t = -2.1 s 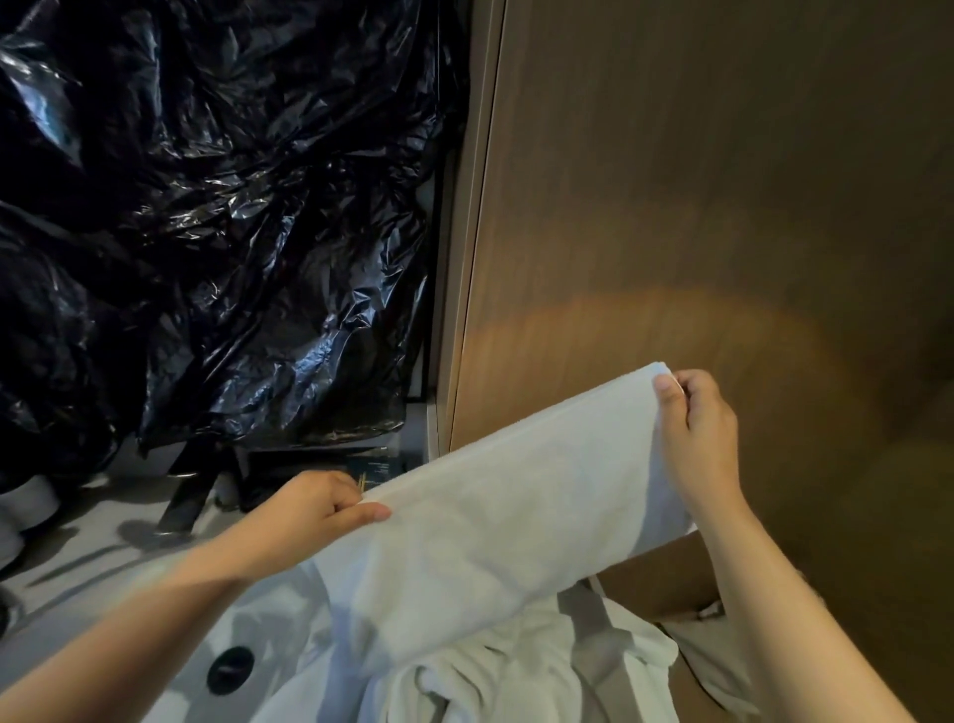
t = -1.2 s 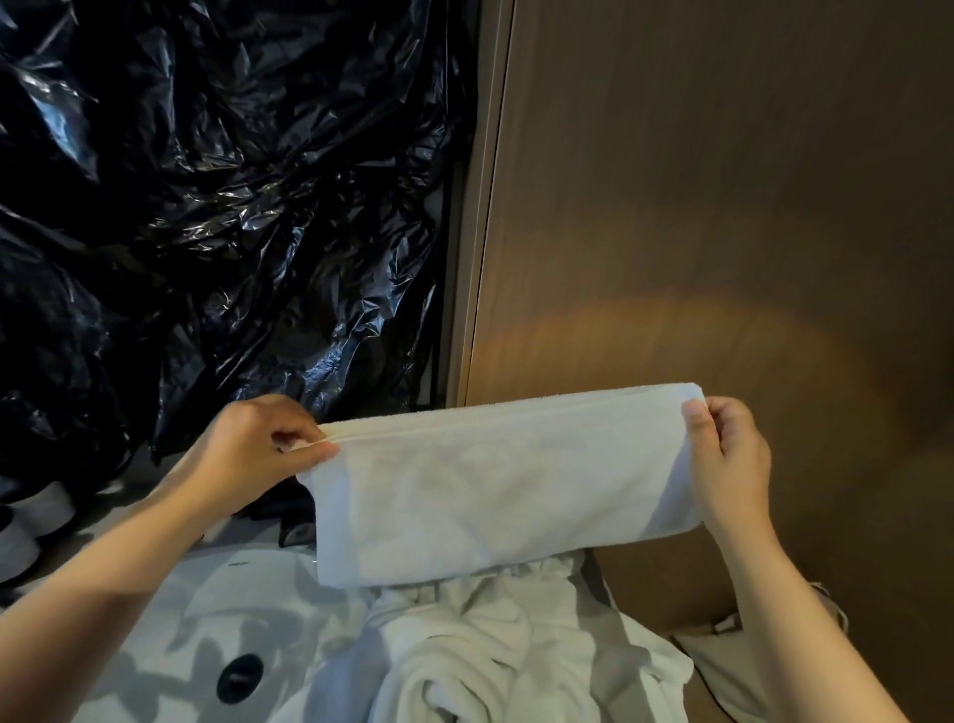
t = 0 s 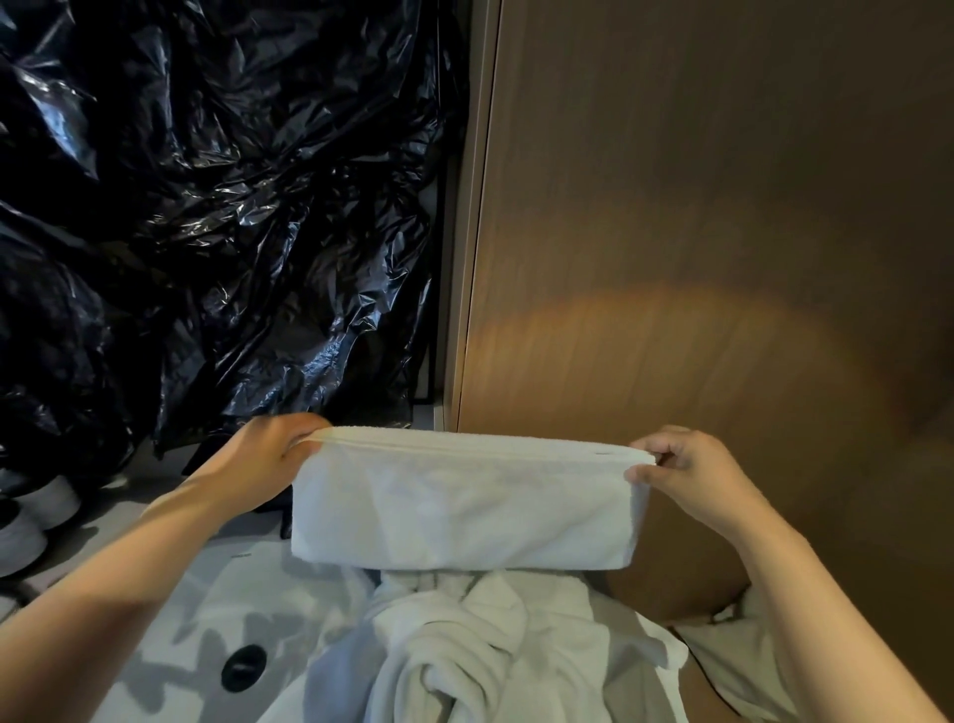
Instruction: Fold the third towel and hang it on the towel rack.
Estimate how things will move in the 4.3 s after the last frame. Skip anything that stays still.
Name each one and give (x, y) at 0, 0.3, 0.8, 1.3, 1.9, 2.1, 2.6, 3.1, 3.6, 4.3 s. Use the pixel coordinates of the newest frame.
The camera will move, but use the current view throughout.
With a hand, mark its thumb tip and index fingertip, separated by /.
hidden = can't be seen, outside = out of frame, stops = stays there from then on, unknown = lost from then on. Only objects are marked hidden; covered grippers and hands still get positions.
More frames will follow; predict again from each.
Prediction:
white hand towel: (470, 502) (479, 497) (493, 581) (491, 608) (495, 635) (495, 633) (483, 641) (488, 627) (533, 556) outside
left hand: (316, 443)/(338, 442) (317, 458)/(345, 450) (317, 583)/(338, 565) (335, 627)/(354, 612) (484, 583)/(492, 580) (522, 587)/(516, 544) (541, 639)/(529, 525) (535, 549)/(500, 546) (574, 429)/(573, 459) (942, 224)/(881, 259)
right hand: (626, 469)/(620, 466) (640, 474)/(638, 468) (666, 610)/(664, 599) (661, 652)/(657, 630) (650, 691)/(679, 668) (626, 697)/outside (576, 670)/(590, 688) (581, 668)/(591, 679) (701, 545)/(685, 539) outside

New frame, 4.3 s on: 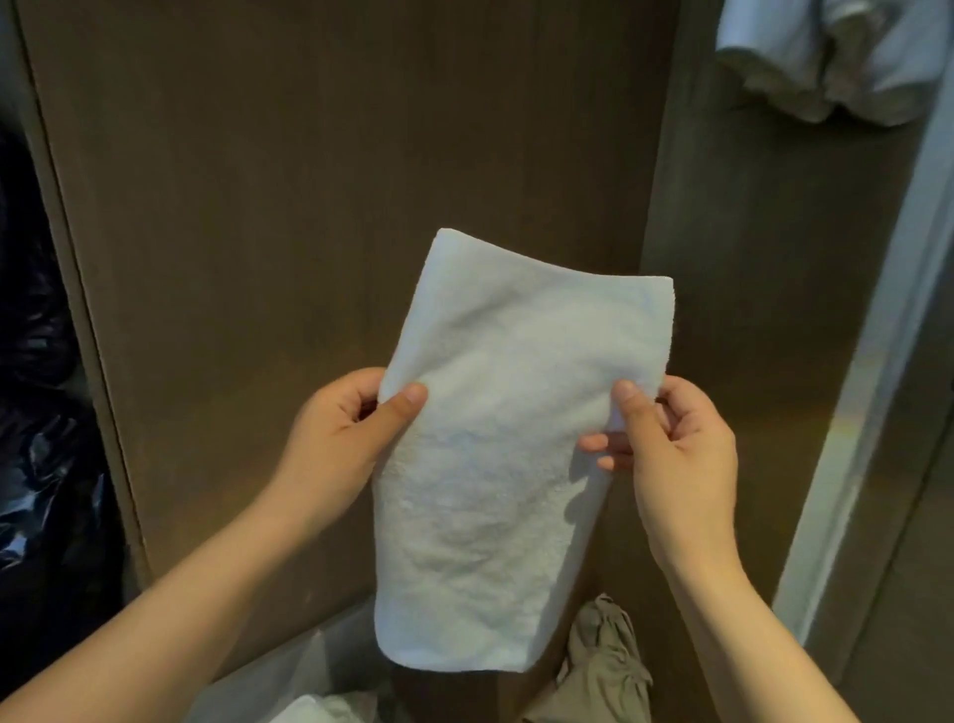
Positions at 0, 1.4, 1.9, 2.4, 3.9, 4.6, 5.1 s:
white hand towel: (507, 447) outside outside outside outside outside outside
left hand: (421, 383)/(424, 399) outside outside outside outside outside outside
right hand: (629, 382)/(616, 378) outside outside outside outside outside outside

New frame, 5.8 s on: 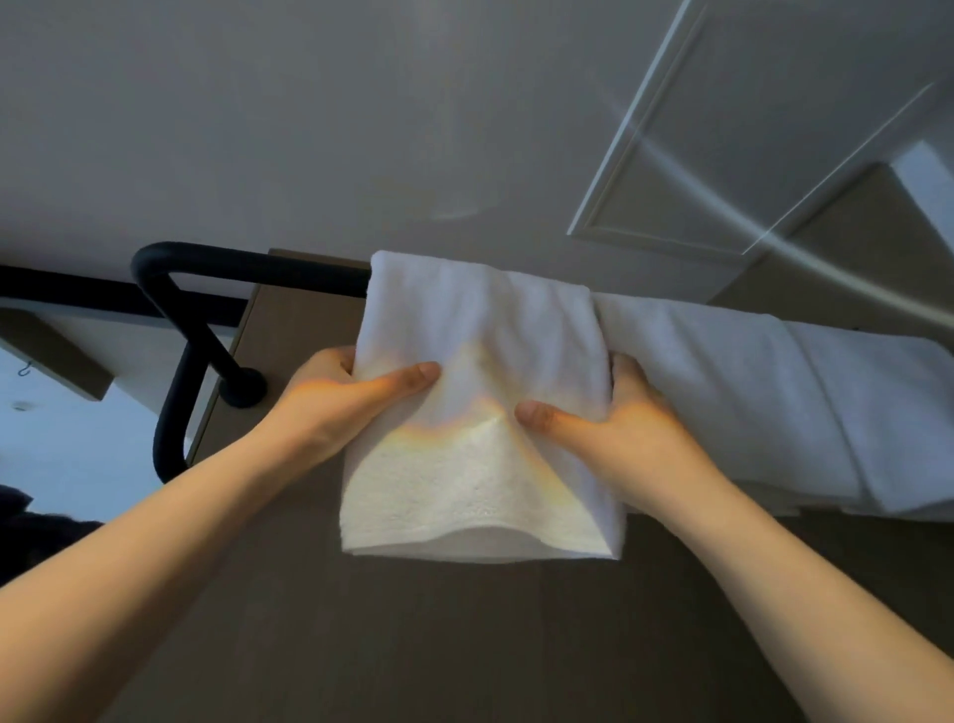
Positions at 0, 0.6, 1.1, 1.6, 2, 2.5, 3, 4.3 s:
white hand towel: (484, 410) (475, 382) (476, 390) (459, 388) (463, 397) (464, 403) stops
left hand: (435, 366)/(418, 369) (416, 423)/(410, 416) (416, 423)/(412, 419) (401, 421)/(425, 426) (390, 429)/(406, 433) (370, 544)/(384, 487) (480, 308)/(390, 261) (397, 526)/(407, 506)
right hand: (516, 404)/(592, 351) (539, 395)/(570, 367) (593, 421)/(605, 472) (559, 487)/(554, 497) (572, 515)/(571, 501) (572, 530)/(584, 515) (526, 305)/(584, 276) (495, 550)/(568, 426)

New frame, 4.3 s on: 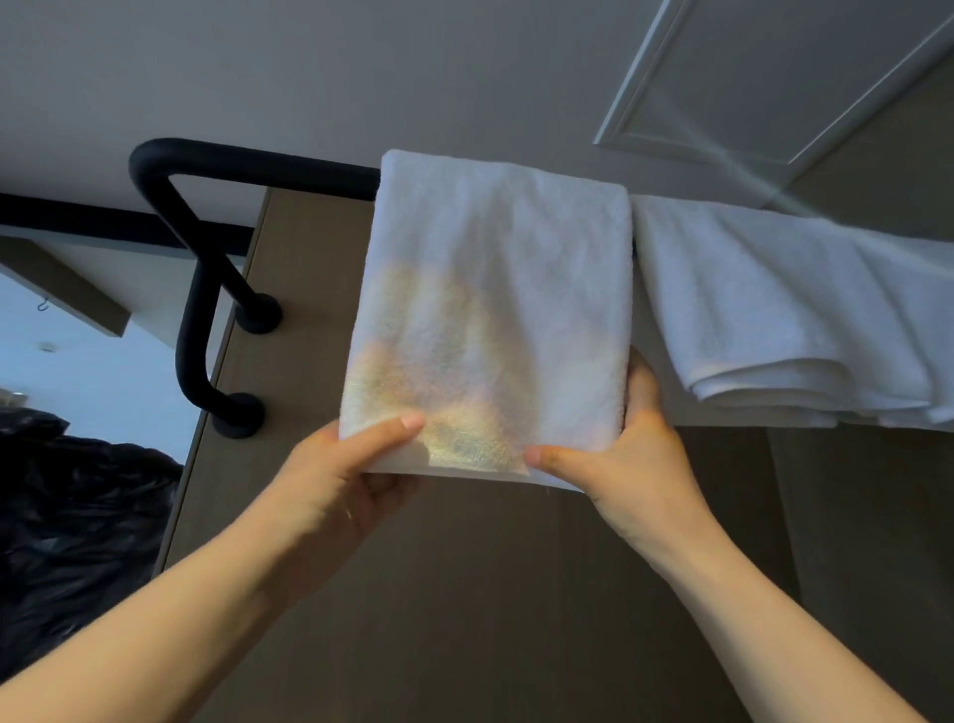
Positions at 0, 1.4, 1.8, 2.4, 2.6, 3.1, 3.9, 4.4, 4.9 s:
white hand towel: (492, 316) (439, 268) (469, 276) (482, 267) (481, 269) (478, 264) (517, 277) (509, 273) (504, 268)
left hand: (424, 432)/(432, 417) (436, 341)/(421, 343) (464, 348)/(462, 346) (466, 343)/(423, 337) (461, 343)/(421, 342) (387, 304)/(356, 315) (446, 326)/(452, 342) (425, 354)/(423, 347) (412, 380)/(389, 368)
right hand: (521, 458)/(597, 338) (445, 210)/(450, 145) (485, 194)/(512, 185) (557, 328)/(589, 271) (540, 338)/(607, 264) (537, 347)/(584, 293) (598, 357)/(615, 293) (581, 388)/(585, 315) (483, 403)/(485, 355)

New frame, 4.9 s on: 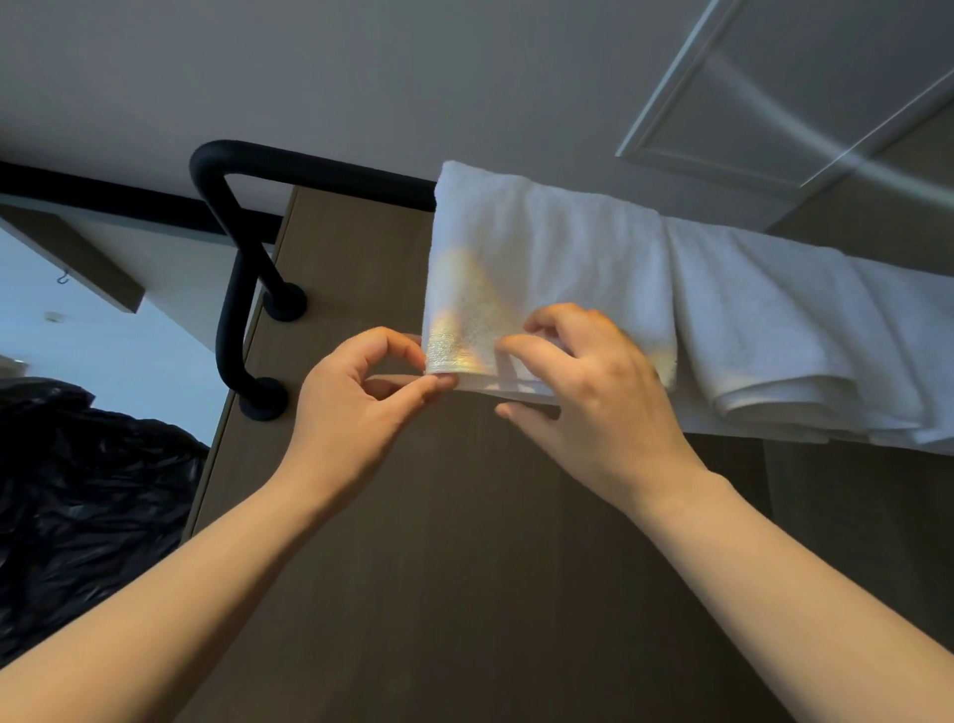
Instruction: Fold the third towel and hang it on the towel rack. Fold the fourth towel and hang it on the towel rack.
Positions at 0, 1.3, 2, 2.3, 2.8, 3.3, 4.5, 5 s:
white hand towel: (544, 283) (552, 288) (565, 304) (565, 304) hidden hidden hidden hidden
left hand: (451, 378)/(429, 366) (478, 328)/(468, 359) (444, 501)/(427, 496) outside/(292, 690) outside outside outside outside
right hand: (512, 403)/(517, 359) (545, 396)/(548, 269) (555, 546)/(546, 471) outside/(459, 643) outside outside outside outside

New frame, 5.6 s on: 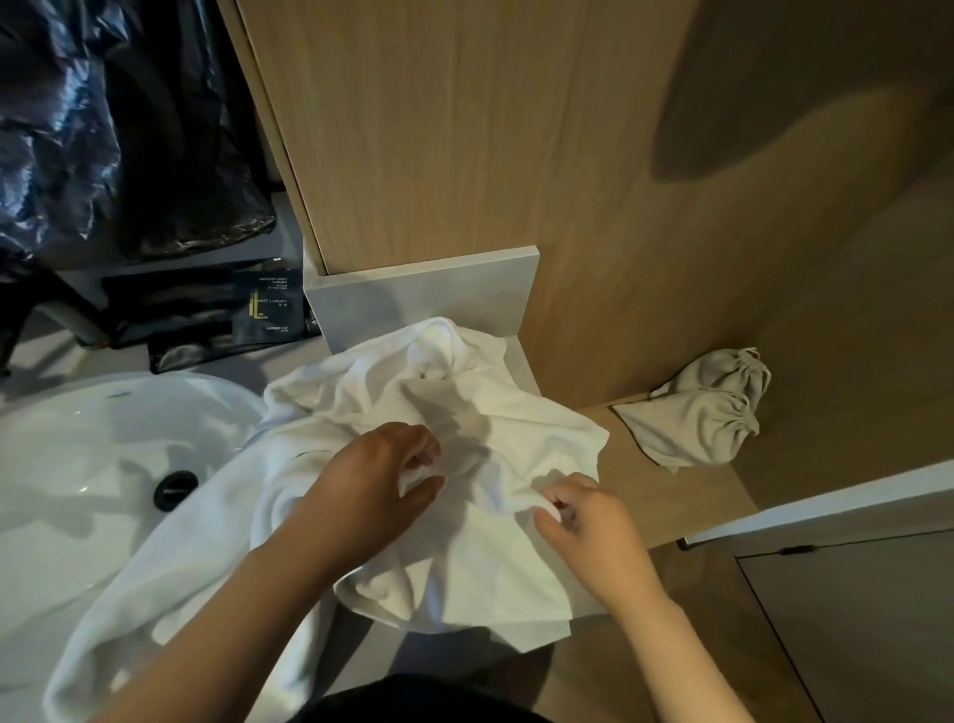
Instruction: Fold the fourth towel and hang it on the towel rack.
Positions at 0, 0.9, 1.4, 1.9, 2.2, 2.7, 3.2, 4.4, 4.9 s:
white hand towel with label: (402, 365) (402, 365) (402, 365) (397, 341) (366, 282) (372, 245) (313, 208) (435, 311) (413, 346)
large white bath towel: (425, 537) (403, 572) (342, 533) stops
left hand: (444, 478)/(441, 461) (438, 449)/(431, 412) (417, 438)/(405, 439) (408, 448)/(374, 466) (406, 437)/(372, 445) (236, 296)/(244, 314) outside/(76, 84) (272, 234)/(283, 243) (370, 201)/(390, 237)
right hand: (531, 511)/(534, 514) (527, 434)/(578, 458) (464, 375)/(481, 342) (435, 270)/(446, 296) (428, 159)/(429, 196) (423, 72)/(422, 142) outside (588, 155)/(584, 152) (433, 200)/(419, 221)

